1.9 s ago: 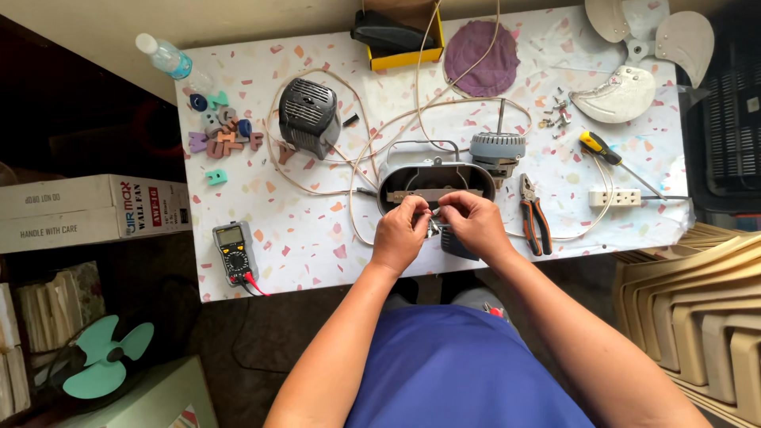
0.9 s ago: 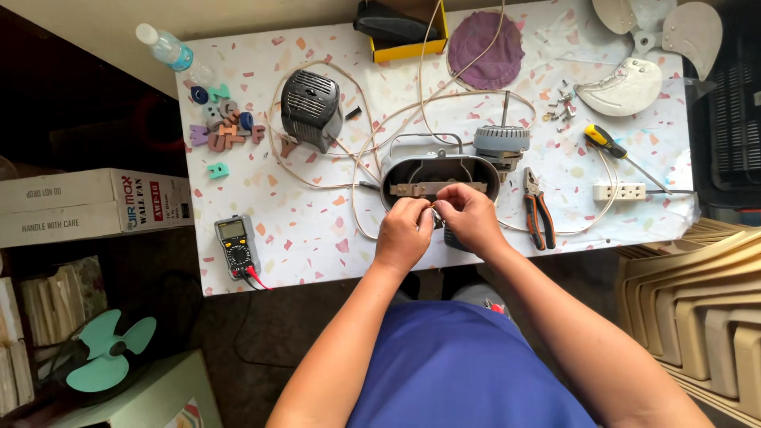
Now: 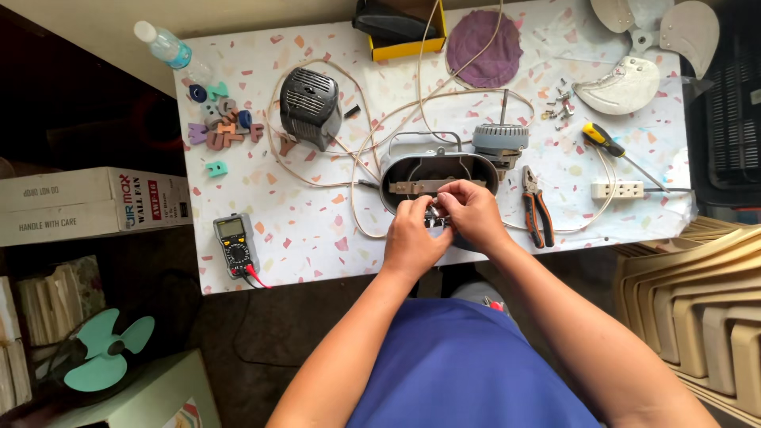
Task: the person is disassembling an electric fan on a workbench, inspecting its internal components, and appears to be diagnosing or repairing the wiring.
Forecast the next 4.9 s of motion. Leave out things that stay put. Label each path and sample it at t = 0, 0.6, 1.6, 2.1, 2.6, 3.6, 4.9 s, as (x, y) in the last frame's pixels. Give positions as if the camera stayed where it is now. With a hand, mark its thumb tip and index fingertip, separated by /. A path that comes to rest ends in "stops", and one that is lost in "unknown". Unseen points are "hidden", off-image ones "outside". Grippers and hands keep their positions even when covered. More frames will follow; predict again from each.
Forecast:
orange and black pliers: (535, 206) (535, 206) (535, 206) (535, 206) (535, 206) (533, 203) (461, 223)
left hand: (449, 226)/(435, 202) (428, 211)/(429, 206) stops
right hand: (444, 196)/(440, 193) (444, 197)/(439, 194) (481, 194)/(475, 189) (444, 194)/(438, 193) (439, 193)/(433, 193) (527, 224)/(545, 210) (475, 254)/(475, 232)

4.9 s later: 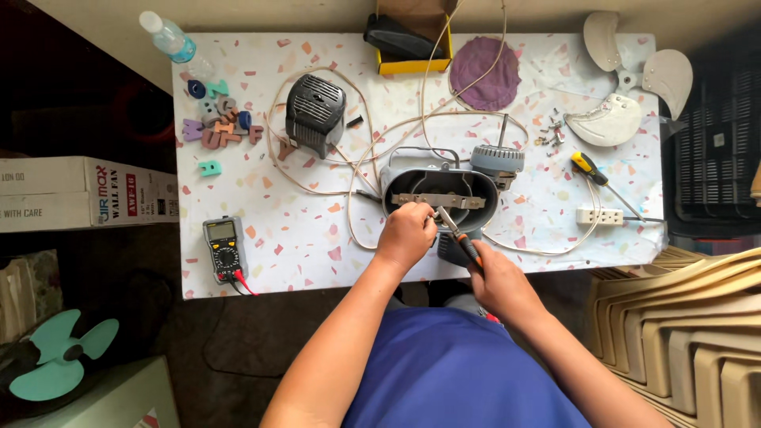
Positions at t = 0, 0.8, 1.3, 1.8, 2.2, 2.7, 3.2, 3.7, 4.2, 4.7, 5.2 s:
orange and black pliers: (461, 239) (463, 242) (464, 239) (463, 240) (461, 243) (456, 247) (516, 266) (535, 244) (536, 215) (530, 218) (536, 226)
left hand: (431, 221)/(432, 220) (431, 222)/(433, 219) (433, 222)/(434, 219) (434, 223)/(435, 220) (433, 223)/(434, 219) (435, 227)/(435, 221) (432, 229)/(436, 221) (424, 219)/(426, 217) (425, 207)/(429, 209) (418, 208)/(421, 209) (424, 205)/(427, 208)
right hand: (473, 270)/(473, 248) (463, 274)/(477, 253) (459, 285)/(473, 272) (468, 277)/(472, 273) (473, 274)/(477, 266) (460, 277)/(458, 258) (517, 290)/(501, 268) (525, 259)/(520, 254) (535, 235)/(546, 221) (531, 229)/(548, 214) (447, 237)/(445, 220)

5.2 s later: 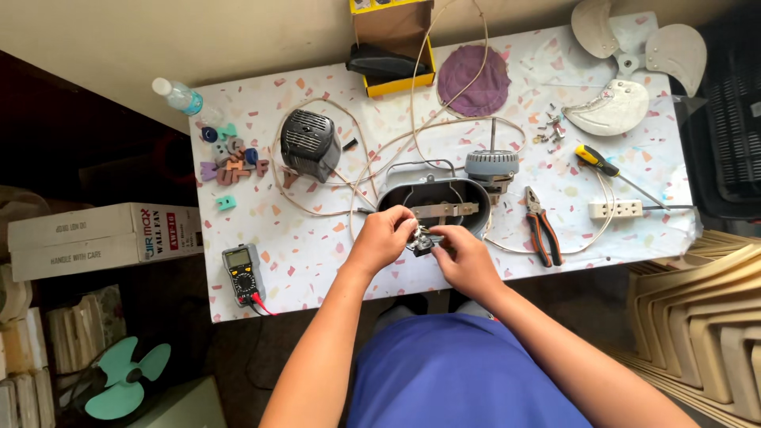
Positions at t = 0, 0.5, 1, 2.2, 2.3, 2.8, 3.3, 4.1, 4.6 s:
small metal switch with wires: (422, 243) (431, 258) (441, 244) (423, 250) (422, 250) (424, 247) (420, 246) (421, 244) (426, 242)
left hand: (411, 221)/(414, 223) (411, 221)/(415, 223) (410, 224)/(414, 222) (416, 258)/(416, 239) (416, 258)/(416, 238) (413, 254)/(412, 232) (409, 244)/(409, 226) stops
right hand: (436, 249)/(431, 233) (446, 258)/(442, 254) (464, 233)/(461, 233) (436, 259)/(432, 242) (437, 255)/(435, 251) (448, 250)/(444, 246) (431, 239)/(430, 245) (432, 240)/(432, 247) (441, 241)/(442, 250)

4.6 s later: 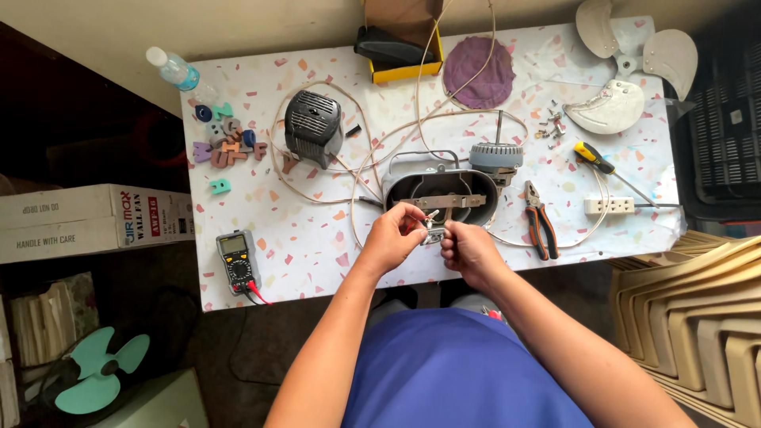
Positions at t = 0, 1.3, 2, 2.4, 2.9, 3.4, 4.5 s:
small metal switch with wires: (434, 232) (435, 229) (437, 225) (438, 226) (440, 225) stops
left hand: (421, 235)/(422, 219) (420, 220)/(431, 216) (431, 218)/(428, 219) (446, 228)/(444, 215) (445, 225)/(447, 215) (441, 223)/(442, 217) (439, 225)/(440, 219)
right hand: (448, 231)/(449, 240) (456, 223)/(451, 215) (457, 218)/(455, 213) (456, 221)/(455, 215) (455, 219)/(454, 214) (497, 215)/(498, 208) (530, 243)/(532, 234)

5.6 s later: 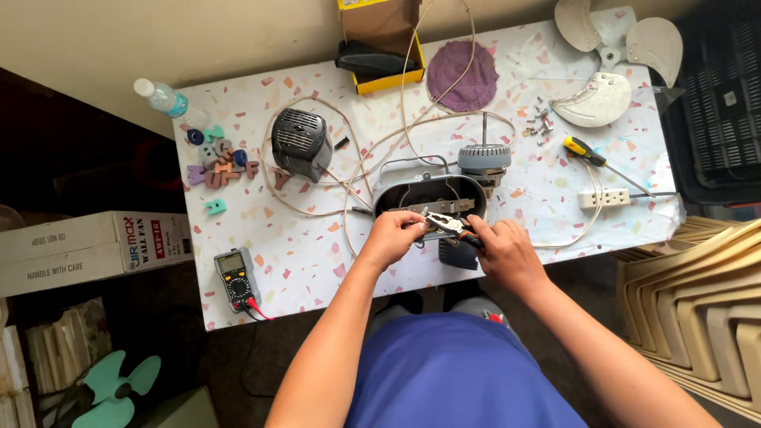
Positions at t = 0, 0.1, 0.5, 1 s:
right hand: (475, 247)/(468, 216) (475, 246)/(468, 216) (474, 248)/(468, 220) (476, 254)/(471, 232)

